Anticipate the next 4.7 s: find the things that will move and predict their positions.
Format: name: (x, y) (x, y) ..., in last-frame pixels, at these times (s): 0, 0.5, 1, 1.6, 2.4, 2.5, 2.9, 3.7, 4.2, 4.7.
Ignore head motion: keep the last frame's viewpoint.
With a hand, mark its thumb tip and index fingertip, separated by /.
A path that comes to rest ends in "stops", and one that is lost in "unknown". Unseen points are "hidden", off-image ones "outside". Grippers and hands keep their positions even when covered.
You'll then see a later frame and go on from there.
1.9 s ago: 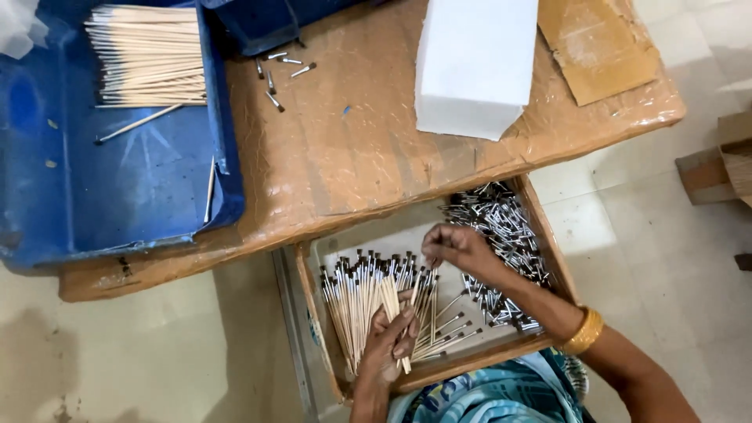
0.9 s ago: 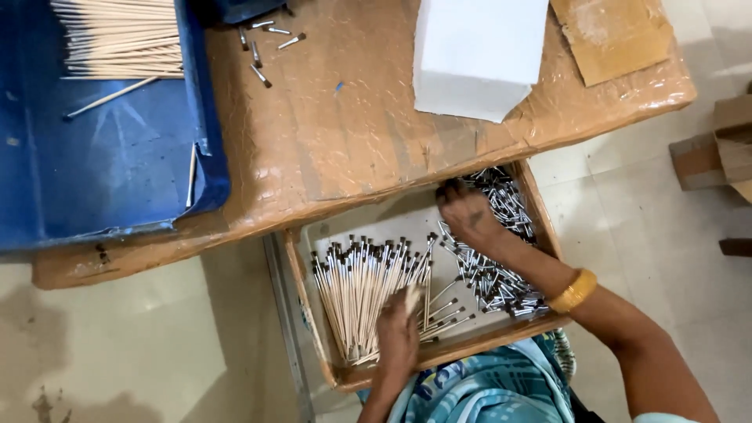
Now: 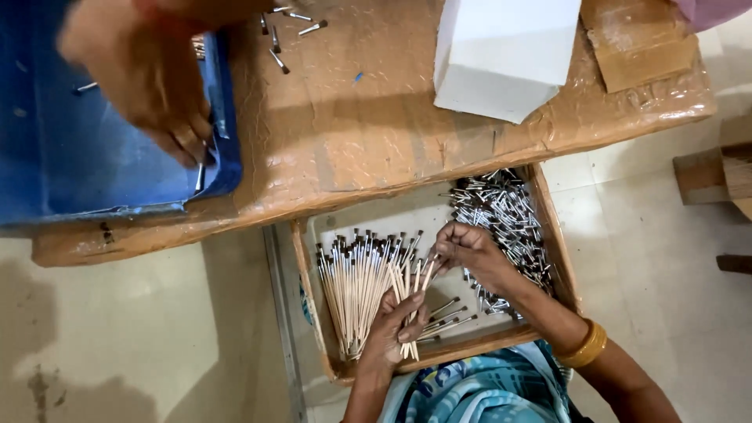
handful of bare wooden handles: (407, 303) (404, 301) (381, 309) (400, 294) (377, 304) (378, 304) (404, 297) (391, 296) (403, 295) (408, 302)
left hand: (418, 295)/(424, 283) (421, 296)/(426, 287) (390, 308)/(395, 300) (413, 293)/(420, 282) (385, 307)/(390, 293) (386, 305)/(393, 304) (413, 292)/(417, 276) (397, 304)/(397, 284) (413, 292)/(418, 276) (418, 296)/(429, 291)
right hand: (442, 243)/(439, 247) (435, 258)/(436, 262) (447, 201)/(436, 185) (436, 246)/(432, 250) (465, 206)/(461, 196) (467, 204)/(460, 193) (449, 230)/(448, 228) (461, 207)/(455, 199) (444, 226)/(444, 224) (442, 249)/(442, 253)

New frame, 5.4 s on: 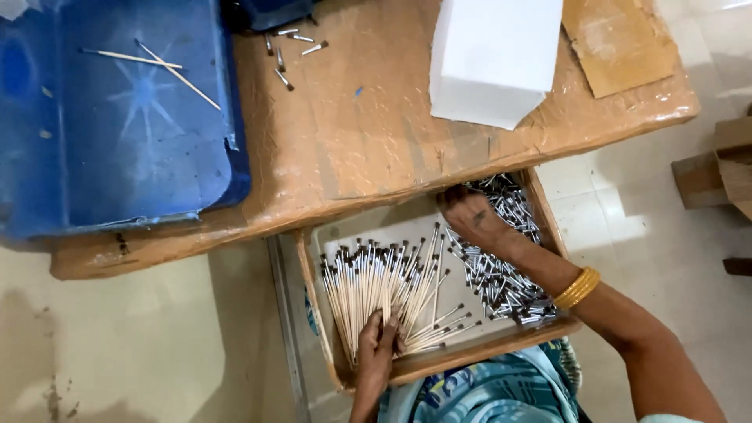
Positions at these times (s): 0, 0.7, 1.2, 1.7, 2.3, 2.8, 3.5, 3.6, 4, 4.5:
handful of bare wooden handles: (387, 315) (411, 307) (386, 308) (413, 302) (415, 301) (441, 297) (406, 293) (413, 290) (417, 288) (421, 292)
metal brush tip: hidden hidden hidden hidden hidden hidden (444, 221) (453, 220) (443, 232) (436, 256)
left hand: (393, 315)/(400, 306) (417, 300)/(429, 293) (391, 315)/(395, 306) (411, 301)/(414, 287) (414, 309)/(418, 299) (435, 303)/(444, 290) (401, 302)/(404, 288) (406, 301)/(410, 285) (414, 297)/(419, 283) (414, 297)/(425, 285)
right hand: (458, 209)/(447, 191) (440, 256)/(438, 258) (444, 216)/(447, 214) (439, 231)/(438, 230) (435, 256)/(432, 258) (454, 234)/(447, 228) (451, 226)/(448, 218) (449, 225)/(452, 218) (447, 242)/(442, 235) (448, 242)/(442, 247)

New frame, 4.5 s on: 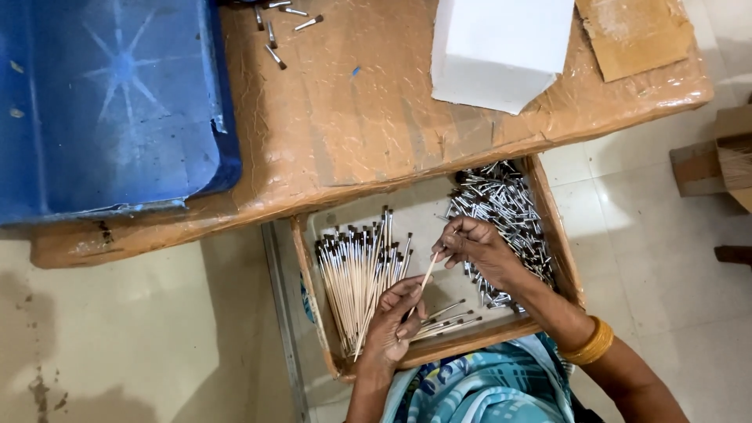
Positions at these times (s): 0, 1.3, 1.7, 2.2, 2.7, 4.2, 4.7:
bunch of assembled paintbrushes: (356, 277) (352, 273) (354, 265) (377, 270) (377, 276) (368, 264) (371, 258)
left hand: (415, 291)/(426, 279) (368, 302)/(347, 276) (391, 280)/(339, 237) (391, 290)/(367, 247) (379, 292)/(367, 247) (380, 282)/(366, 242) (382, 275)/(367, 242)
right hand: (451, 236)/(445, 241) (450, 286)/(447, 287) (394, 271)/(391, 259) (416, 269)/(409, 257) (410, 207)/(406, 212) (410, 303)/(411, 301) (397, 301)/(392, 280)

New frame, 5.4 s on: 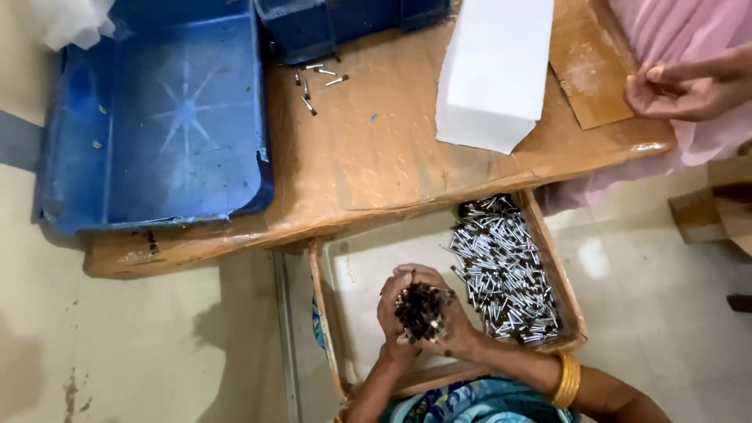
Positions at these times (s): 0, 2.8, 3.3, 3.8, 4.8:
thick bundle of wooden sticks: hidden outside outside outside (346, 3)
right hand: (405, 336)/(408, 277) outside outside outside (347, 76)/(350, 1)

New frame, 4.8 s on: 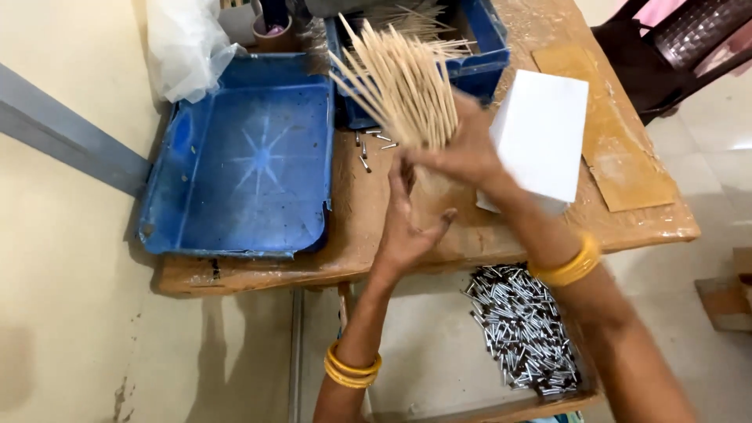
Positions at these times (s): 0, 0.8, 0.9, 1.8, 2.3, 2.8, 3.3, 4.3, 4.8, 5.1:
thick bundle of wooden sticks: (409, 94) (440, 180) (419, 187) (403, 287) (452, 393) (466, 387) (488, 411) (464, 349) stops
single wooden stick: hidden (422, 121) (422, 121) (397, 135) hidden hidden hidden hidden hidden hidden
left hand: (451, 208)/(397, 153) (453, 207)/(405, 156) (450, 208)/(391, 161) (417, 291)/(406, 255) (468, 414)/(466, 365) (481, 396)/(479, 368) outside/(514, 416) (478, 354)/(473, 334) stops
right hand: (404, 148)/(412, 92) (414, 193)/(422, 149) (408, 202)/(413, 149) (418, 149)/(416, 137) (445, 210)/(450, 204) (473, 376)/(483, 376) (466, 378)/(453, 368) (480, 345)/(472, 332) (488, 350)/(482, 341) (484, 349)/(480, 342)

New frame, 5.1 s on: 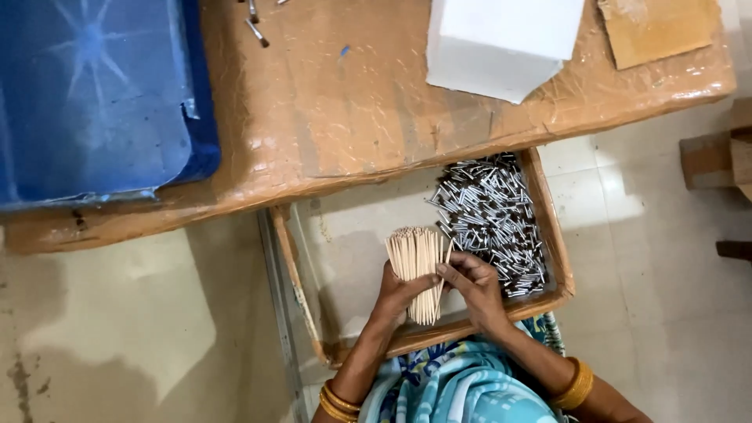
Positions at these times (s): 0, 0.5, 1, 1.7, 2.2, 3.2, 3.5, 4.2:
small bunch of wooden sticks: hidden (457, 328) (465, 273) (469, 258) (463, 253) (474, 308) (470, 265) (467, 267)
right hand: (444, 270)/(440, 262) (454, 304)/(431, 297) (437, 268)/(444, 274) (443, 267)/(444, 265) (457, 260)/(451, 268) (452, 299)/(451, 290) (449, 269)/(449, 277) (450, 272)/(450, 273)

